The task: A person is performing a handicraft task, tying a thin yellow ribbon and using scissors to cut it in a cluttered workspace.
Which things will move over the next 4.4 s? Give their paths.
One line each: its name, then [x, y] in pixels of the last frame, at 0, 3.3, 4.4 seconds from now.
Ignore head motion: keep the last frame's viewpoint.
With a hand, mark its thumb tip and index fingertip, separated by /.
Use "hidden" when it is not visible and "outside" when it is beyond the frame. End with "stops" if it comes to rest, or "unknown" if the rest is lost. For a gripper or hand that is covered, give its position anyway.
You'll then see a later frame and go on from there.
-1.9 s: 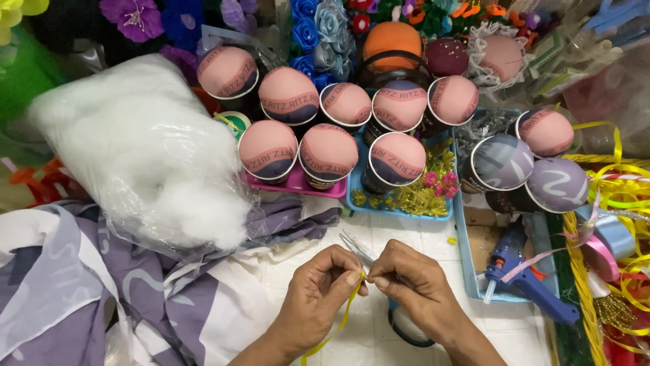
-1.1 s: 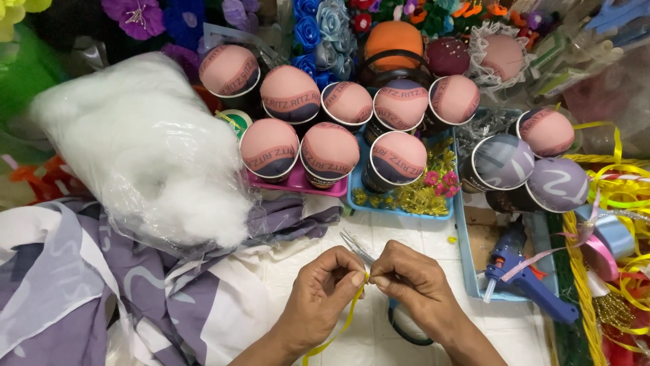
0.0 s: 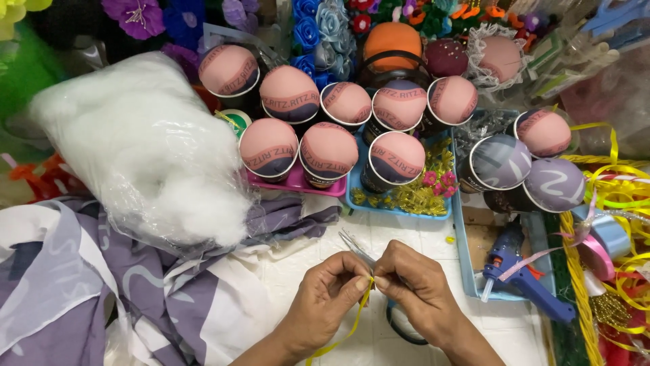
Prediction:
thin yellow ribbon: [359, 313] [326, 337] [347, 313]
needle with white thread: [374, 277] hidden [414, 312]

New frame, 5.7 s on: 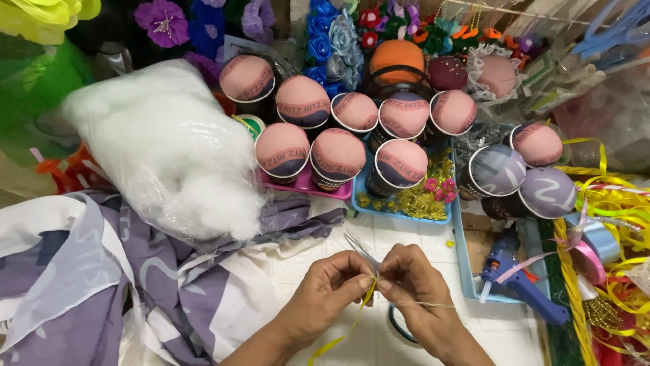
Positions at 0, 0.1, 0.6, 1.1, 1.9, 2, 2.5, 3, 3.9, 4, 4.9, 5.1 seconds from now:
thin yellow ribbon: [361, 306] [361, 304] [325, 301] [320, 306] [344, 305] [345, 305] [339, 323] [327, 325] [332, 330] [334, 329] [330, 335] [322, 329]
needle with white thread: [416, 303] [417, 304] [327, 308] [329, 292] [362, 272] [372, 261] [467, 228] [498, 236] [369, 253] [364, 279] [384, 287] [405, 297]
left hand: [372, 278]/[371, 284] [373, 278]/[370, 283] [336, 248]/[333, 254] [335, 245]/[334, 250] [364, 263]/[354, 272] [364, 263]/[355, 271] [356, 279]/[349, 284] [342, 281]/[334, 287] [345, 286]/[345, 288] [346, 286]/[343, 288] [338, 273]/[333, 280] [332, 268]/[327, 274]
right hand: [381, 281]/[385, 277] [378, 279]/[382, 275] [408, 299]/[387, 277] [461, 283]/[443, 278] [370, 258]/[369, 264] [380, 245]/[380, 253] [491, 195]/[493, 200] [553, 197]/[556, 206] [390, 252]/[381, 241] [380, 280]/[373, 273] [396, 302]/[402, 315] [419, 300]/[423, 311]

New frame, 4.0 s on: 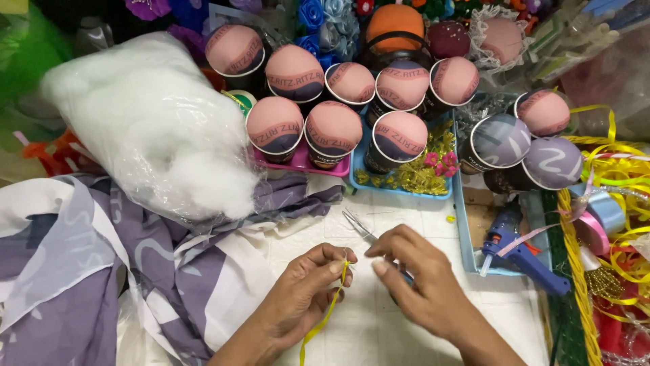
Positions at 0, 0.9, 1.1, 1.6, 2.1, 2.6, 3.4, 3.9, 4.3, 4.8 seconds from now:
thin yellow ribbon: [331, 307] [327, 312] [319, 307] [299, 297] [305, 297] [307, 357] [316, 301] stops
needle with white thread: [361, 256] [381, 264] [403, 274] [477, 262] [422, 255] [369, 271] [375, 279] [379, 283] [377, 278] [398, 263]
left hand: [343, 264]/[340, 267] [335, 252]/[329, 258] [329, 246]/[323, 253] [306, 235]/[300, 239] [314, 235]/[311, 241] [359, 266]/[358, 271] [332, 243]/[329, 250] [334, 244]/[330, 252] [335, 242]/[331, 249] [344, 220]/[341, 229]
right hand: [376, 257]/[370, 251] [394, 278]/[400, 292] [417, 276]/[421, 287] [511, 265]/[501, 271] [452, 257]/[448, 263] [380, 277]/[383, 284] outside/[438, 329] [387, 290]/[383, 273] [387, 281]/[389, 285] [411, 271]/[403, 283]

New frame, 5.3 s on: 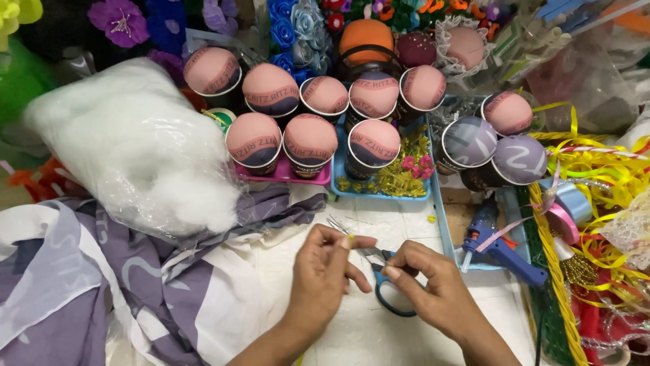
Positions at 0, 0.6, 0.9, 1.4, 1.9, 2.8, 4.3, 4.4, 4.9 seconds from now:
thin yellow ribbon: [301, 359] [306, 344] [302, 344] [301, 346] [307, 354] [318, 310] stops
needle with white thread: [378, 264] [369, 260] [369, 254] [362, 261] [373, 244] [357, 270] [361, 258] stops
left hand: [345, 236]/[343, 246] [361, 222]/[357, 231] [354, 220]/[350, 228] [354, 223]/[350, 232] [365, 235]/[361, 243] [340, 213]/[333, 222] stops
right hand: [389, 267]/[391, 280] [376, 267]/[373, 277] [381, 255]/[362, 270] [365, 268]/[367, 279] [385, 244]/[376, 236] [363, 268]/[368, 281] [366, 260]/[373, 265] [366, 260]/[374, 264] [365, 261]/[380, 261]

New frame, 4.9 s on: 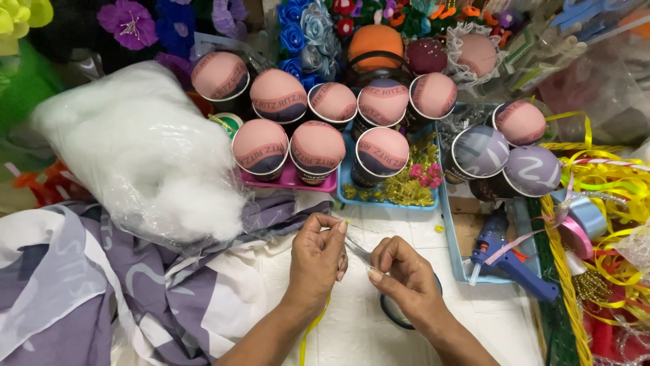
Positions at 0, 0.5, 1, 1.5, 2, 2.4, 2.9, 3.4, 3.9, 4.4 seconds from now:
thin yellow ribbon: [319, 318] [315, 321] [320, 313] [314, 303] [315, 304] [297, 316] [294, 322] [289, 319] [295, 315] [292, 311]
needle with white thread: [368, 266] [363, 261] [366, 258] [376, 266] [386, 264] [392, 307] [359, 231] [353, 215] [385, 232] [357, 244]
left hand: [345, 223]/[340, 232] [343, 224]/[338, 233] [344, 223]/[338, 230] [333, 219]/[328, 224] [334, 218]/[330, 223] [330, 218]/[330, 224] [333, 225]/[332, 233] [324, 220]/[323, 227] [333, 225]/[334, 231] [329, 222]/[330, 229]
right hand: [372, 270]/[387, 271] [372, 265]/[359, 256] [377, 263]/[372, 271] [393, 268]/[387, 277] [403, 268]/[398, 283] [410, 323]/[421, 329] [379, 241]/[385, 246] [374, 230]/[375, 226] [403, 230]/[399, 230] [370, 252]/[368, 244]

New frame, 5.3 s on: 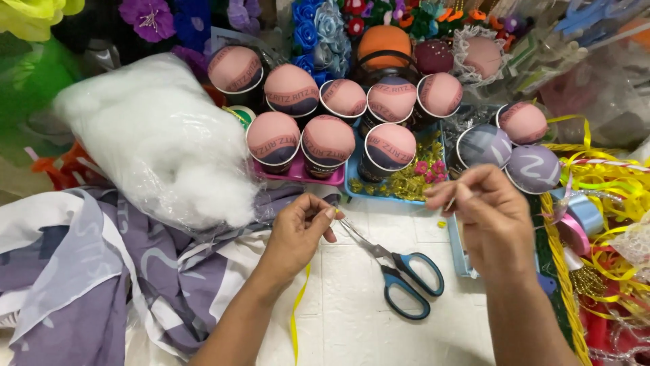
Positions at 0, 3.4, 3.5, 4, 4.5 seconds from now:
thin yellow ribbon: [302, 292] [304, 282] [309, 278] [336, 272] [331, 272]
needle with white thread: [448, 204] hidden [521, 155] [409, 179] [408, 181]
left hand: [332, 210]/[331, 215] [338, 189]/[342, 194] [354, 177]/[354, 184] [393, 187]/[394, 192] [377, 196]/[378, 203]
right hand: [455, 190]/[457, 192] outside [552, 98]/[564, 103] [419, 174]/[421, 187] [420, 173]/[424, 185]

